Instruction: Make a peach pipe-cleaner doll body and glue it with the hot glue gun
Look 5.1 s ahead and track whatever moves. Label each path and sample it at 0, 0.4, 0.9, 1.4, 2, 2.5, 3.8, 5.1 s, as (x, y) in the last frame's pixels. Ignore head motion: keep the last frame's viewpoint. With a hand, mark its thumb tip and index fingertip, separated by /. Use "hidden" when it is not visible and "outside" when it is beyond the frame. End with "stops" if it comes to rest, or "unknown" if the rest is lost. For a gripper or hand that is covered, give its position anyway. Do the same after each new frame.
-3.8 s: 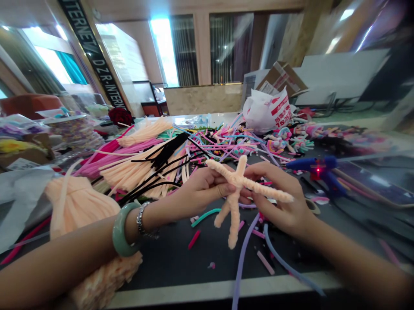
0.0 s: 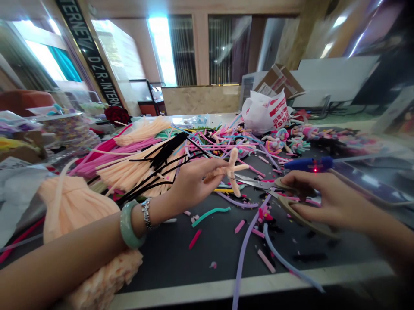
peach pipe-cleaner doll body: (230, 171) (233, 176) (233, 177) (233, 182) (233, 182) (231, 174) (214, 156) (234, 177)
beige-handled scissors: (277, 191) (273, 195) (273, 197) (273, 199) (270, 199) (267, 195) (265, 191) (293, 200)
left hand: (220, 174)/(226, 166) (224, 178)/(231, 177) (224, 181)/(233, 179) (225, 187)/(236, 184) (225, 187)/(235, 183) (220, 176)/(229, 174) (218, 161)/(211, 157) (228, 185)/(230, 180)
right hand: (287, 206)/(283, 195) (280, 212)/(277, 199) (283, 217)/(287, 212) (285, 224)/(289, 213) (278, 222)/(285, 210) (272, 217)/(281, 203) (272, 195)/(280, 194) (229, 173)/(230, 171)

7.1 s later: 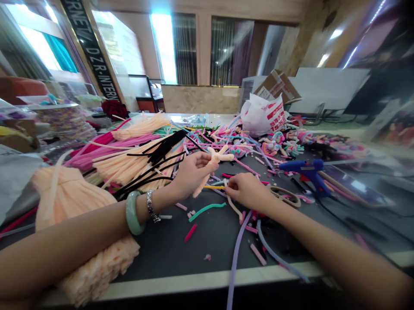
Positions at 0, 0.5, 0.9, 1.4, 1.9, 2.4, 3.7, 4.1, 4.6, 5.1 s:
peach pipe-cleaner doll body: (214, 162) (215, 159) (219, 165) (223, 170) (223, 168) (222, 169) (225, 170) (226, 171) (228, 172) (224, 174)
short peach pipe-cleaner piece: (231, 201) (239, 184) (229, 174) hidden hidden hidden hidden hidden hidden hidden
left hand: (219, 164)/(215, 163) (219, 165)/(214, 158) (225, 171)/(217, 163) (225, 173)/(220, 170) (221, 167)/(220, 169) (222, 167)/(220, 168) (225, 170)/(221, 163) (225, 172)/(222, 166) (225, 169)/(224, 171) (224, 175)/(222, 177)
right hand: (225, 188)/(234, 197) (231, 178)/(233, 183) (228, 173)/(231, 179) (228, 170)/(227, 175) (227, 171)/(223, 174) (227, 173)/(223, 176) (231, 171)/(226, 171) (226, 173)/(226, 172) (227, 172)/(227, 170) (225, 174)/(224, 174)

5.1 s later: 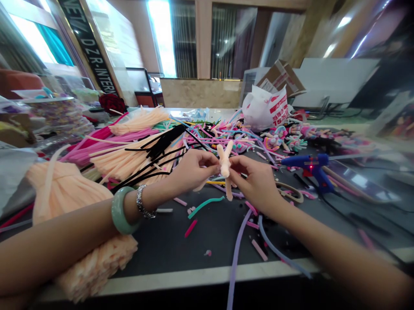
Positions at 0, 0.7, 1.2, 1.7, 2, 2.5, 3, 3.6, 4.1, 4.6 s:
peach pipe-cleaner doll body: (225, 169) (222, 164) (225, 165) (224, 165) (223, 167) (220, 168) stops
left hand: (225, 169)/(223, 172) (221, 176)/(228, 174) (220, 158)/(226, 167) (221, 160)/(227, 169) (225, 162)/(227, 173) (228, 166)/(225, 179) (224, 164)/(219, 178) stops
right hand: (226, 169)/(224, 169) (227, 168)/(229, 172) (231, 169)/(231, 173) (228, 169)/(231, 174) (228, 172)/(229, 176) (226, 177)/(227, 178) (225, 185)/(220, 171) (222, 186)/(219, 184) (224, 186)/(224, 186) (231, 182)/(228, 181)

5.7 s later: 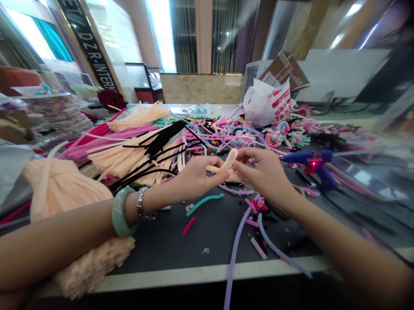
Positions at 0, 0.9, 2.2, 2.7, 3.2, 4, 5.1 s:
peach pipe-cleaner doll body: (228, 169) (223, 164) (220, 164) (219, 163) (220, 164) (232, 178) (230, 161)
left hand: (231, 173)/(222, 181) (228, 165)/(225, 173) (227, 162)/(224, 173) (227, 162)/(224, 171) (227, 163)/(222, 174) (233, 178)/(225, 184) (207, 133)/(226, 162)
right hand: (234, 162)/(232, 165) (226, 168)/(231, 179) (224, 175)/(226, 163) (226, 173)/(230, 166) (227, 167)/(230, 169) (235, 183)/(235, 179) (234, 165)/(237, 162)

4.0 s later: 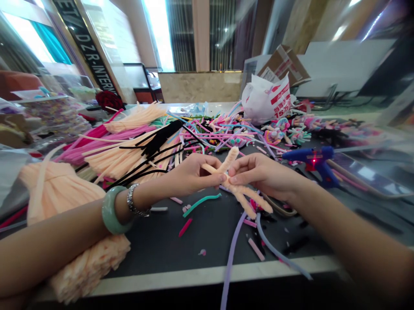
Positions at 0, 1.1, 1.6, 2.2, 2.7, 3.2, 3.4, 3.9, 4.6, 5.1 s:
peach pipe-cleaner doll body: (228, 178) (225, 160) (227, 156) (218, 160) (216, 161) (222, 164) (224, 166) (222, 174) (226, 177) (228, 179)
left hand: (228, 178)/(221, 184) (201, 132)/(221, 161) (217, 157)/(225, 157) (221, 159)/(222, 160) (220, 158)/(214, 160) (225, 164)/(221, 155) (225, 165)/(218, 157) (226, 163)/(221, 168) (228, 185)/(239, 173) (234, 184)/(237, 184)
right hand: (231, 183)/(231, 179) (230, 165)/(233, 161) (232, 158)/(231, 157) (223, 162)/(227, 163) (256, 170)/(266, 174) (231, 172)/(230, 169) (232, 172)/(227, 172) (232, 177)/(227, 173) (236, 178)/(232, 179) (236, 175)/(234, 180)

